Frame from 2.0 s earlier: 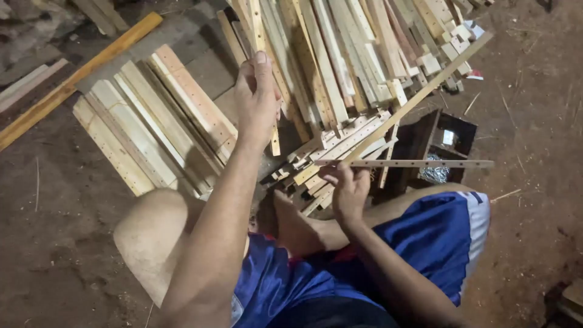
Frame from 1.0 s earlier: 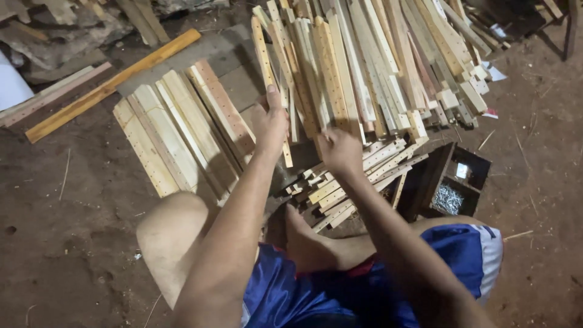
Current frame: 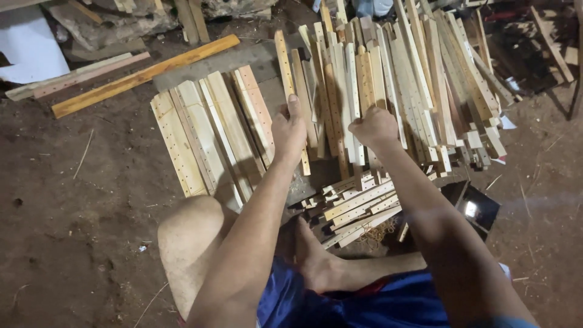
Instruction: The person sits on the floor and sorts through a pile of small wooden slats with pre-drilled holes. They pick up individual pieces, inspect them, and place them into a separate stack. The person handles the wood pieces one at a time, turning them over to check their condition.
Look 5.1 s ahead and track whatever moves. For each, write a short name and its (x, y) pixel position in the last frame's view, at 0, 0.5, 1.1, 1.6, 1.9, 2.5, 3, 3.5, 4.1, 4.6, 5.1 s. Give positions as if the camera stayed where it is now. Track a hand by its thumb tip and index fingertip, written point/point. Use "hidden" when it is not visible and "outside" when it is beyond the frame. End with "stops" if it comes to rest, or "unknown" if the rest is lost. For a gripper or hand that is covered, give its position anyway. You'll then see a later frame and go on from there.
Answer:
bundle of drilled wooden slats: (292, 102) (324, 109) (357, 127) (390, 121) (393, 136) (380, 139) (329, 140) (279, 141) (275, 120) (271, 127) (294, 131)
gray wooden slat: (355, 105) (401, 157) (388, 195) stops
pale drilled wooden slat: hidden hidden hidden (445, 107) (455, 103) (387, 135) hidden hidden hidden hidden hidden
tan drilled wooden slat: hidden hidden hidden hidden hidden hidden (332, 103) (332, 103) (300, 94) (302, 111) (311, 130)
left hand: (293, 96)/(299, 110) (327, 105)/(326, 116) (360, 121)/(362, 137) (400, 104)/(400, 119) (398, 116)/(403, 130) (387, 126)/(380, 141) (327, 121)/(328, 138) (288, 108)/(285, 127) (277, 90)/(277, 111) (282, 103)/(274, 116) (311, 113)/(301, 128)
right hand: (359, 123)/(368, 129) (370, 177)/(366, 178) (396, 201)/(391, 206) (438, 151)/(438, 150) (453, 154)/(443, 152) (370, 205)/(363, 190) (310, 229)/(333, 166) (319, 175)/(302, 186) (304, 141)/(307, 145) (305, 160)/(303, 159) (313, 212)/(315, 203)

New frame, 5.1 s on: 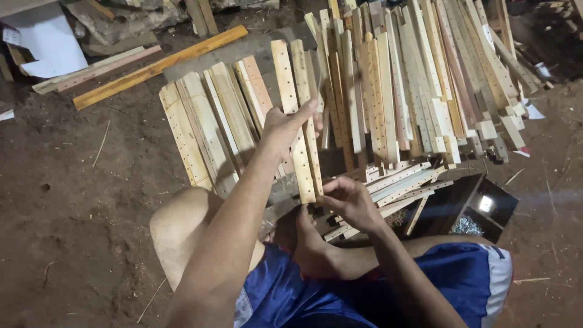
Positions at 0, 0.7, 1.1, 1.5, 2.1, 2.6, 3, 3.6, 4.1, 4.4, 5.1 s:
bundle of drilled wooden slats: (295, 121) (280, 108) (282, 106) (284, 105) (294, 111) (329, 133) (336, 130) (353, 140) (387, 163) (398, 170) (392, 182)
thin pale wooden slat: hidden hidden (320, 89) (316, 114) (328, 115) (341, 134) hidden hidden hidden hidden hidden
left hand: (311, 102)/(303, 118) (291, 86)/(281, 99) (293, 86)/(284, 96) (295, 86)/(286, 96) (307, 92)/(296, 103) (346, 119)/(329, 119) (354, 116)/(336, 119) (377, 130)/(348, 122) (415, 147)/(407, 127) (431, 148)/(424, 129) (429, 169)/(411, 158)
right hand: (315, 201)/(317, 193) (321, 127)/(325, 131) (318, 110)/(324, 119) (327, 162)/(323, 166) (330, 171)/(323, 170) (329, 207)/(323, 198) (338, 230)/(346, 181) (334, 218)/(335, 204) (416, 207)/(416, 208) (402, 218)/(412, 220) (430, 182)/(429, 182)

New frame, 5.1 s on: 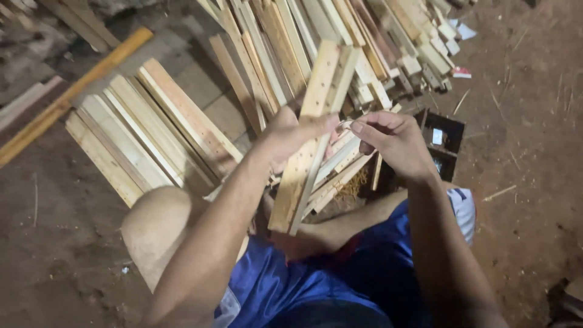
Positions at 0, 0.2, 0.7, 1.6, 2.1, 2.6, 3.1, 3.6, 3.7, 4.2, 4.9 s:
bundle of drilled wooden slats: (312, 138) (312, 144) (313, 167) (314, 157) (338, 143) (298, 163) (314, 152) (289, 120) (282, 128) (280, 162) (266, 124)
yellow rubber band: (348, 124) (343, 124) (344, 119) (348, 108) (379, 124) (354, 150) (316, 113) (273, 73) (259, 84) (228, 145) (282, 197)
left hand: (336, 116)/(327, 111) (335, 128)/(329, 122) (343, 153)/(343, 150) (345, 146)/(333, 115) (347, 149)/(344, 142) (350, 162)/(331, 151) (332, 143)/(330, 119) (289, 83)/(291, 97) (276, 78)/(277, 89) (334, 165)/(321, 122) (256, 79)/(269, 72)
right hand: (353, 129)/(354, 130) (350, 124)/(349, 125) (342, 122)/(340, 122) (382, 151)/(370, 145) (446, 86)/(411, 119) (370, 102)/(378, 131) (325, 159)/(334, 120) (304, 204)/(305, 195) (302, 211)/(305, 212) (348, 195)/(346, 194) (305, 171)/(310, 175)

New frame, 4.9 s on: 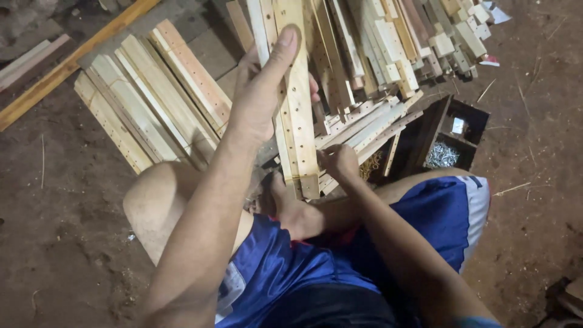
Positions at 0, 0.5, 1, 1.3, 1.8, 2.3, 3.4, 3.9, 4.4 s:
bundle of drilled wooden slats: (291, 96) (295, 89) (326, 124) (325, 120) (329, 117) (329, 115) (344, 155) (351, 152) (355, 129)
yellow rubber band: (302, 177) (293, 178) (290, 195) hidden hidden hidden hidden hidden hidden
yellow rubber band: hidden hidden (358, 114) (360, 114) (361, 126) (358, 125) (392, 108) (415, 109) hidden
left hand: (287, 42)/(299, 37) (309, 60)/(292, 62) (349, 126)/(340, 100) (346, 124)/(342, 96) (349, 125)/(350, 102) (350, 124)/(349, 105) (395, 132)/(375, 114) (388, 132)/(388, 128) (372, 124)/(381, 107)
right hand: (320, 152)/(324, 156) (316, 154)/(319, 157) (352, 113)/(351, 112) (353, 121)/(355, 124) (347, 132)/(353, 136) (354, 129)/(353, 121) (382, 126)/(372, 94) (412, 96)/(376, 88) (405, 115)/(387, 102)

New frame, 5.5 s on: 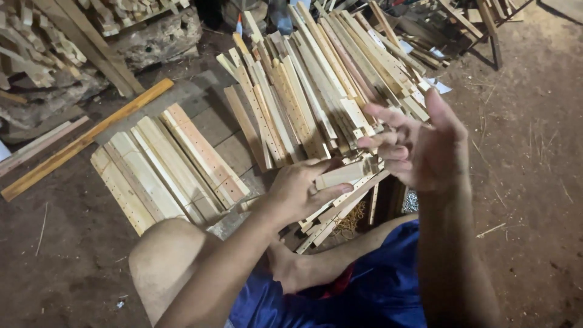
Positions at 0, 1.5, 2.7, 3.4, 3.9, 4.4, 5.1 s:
bundle of drilled wooden slats: (326, 182) (326, 172) (284, 168) (238, 167) (188, 143) (194, 145) (189, 145)
yellow rubber band: (367, 166) (354, 152) (275, 136) hidden hidden hidden hidden
left hand: (348, 188)/(328, 183) (341, 180)/(332, 154) (296, 133)/(290, 142) (220, 133)/(212, 140) (190, 152)/(193, 152) (202, 152)/(194, 154) (215, 116)/(228, 125)
right hand: (435, 93)/(373, 110) (440, 99)/(377, 112) (287, 225)/(303, 180) (237, 216)/(254, 187) (216, 163)/(217, 158) (221, 183)/(211, 161) (266, 183)/(273, 186)

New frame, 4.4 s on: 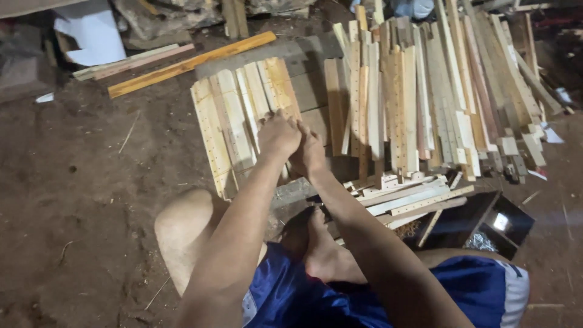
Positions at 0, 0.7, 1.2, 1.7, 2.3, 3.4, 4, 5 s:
pinkish drilled wooden slat: (334, 106) (334, 106) (334, 106) (339, 105) (335, 105) (314, 116) (317, 114) (352, 147)
grayish drilled wooden slat: hidden hidden hidden hidden hidden (344, 97) (339, 109) (349, 151)
left hand: (293, 118)/(281, 116) (329, 89)/(332, 102) (332, 96)/(333, 106) (333, 96)/(331, 101) (332, 96)/(328, 101) (326, 96)/(305, 101) (319, 84)/(311, 99) (355, 114)/(352, 124)
right hand: (292, 153)/(290, 128) (335, 171)/(340, 176) (330, 162)/(337, 168) (329, 151)/(332, 154) (338, 141)/(337, 144) (330, 137)/(339, 136) (333, 132)/(342, 135) (341, 198)/(333, 193)

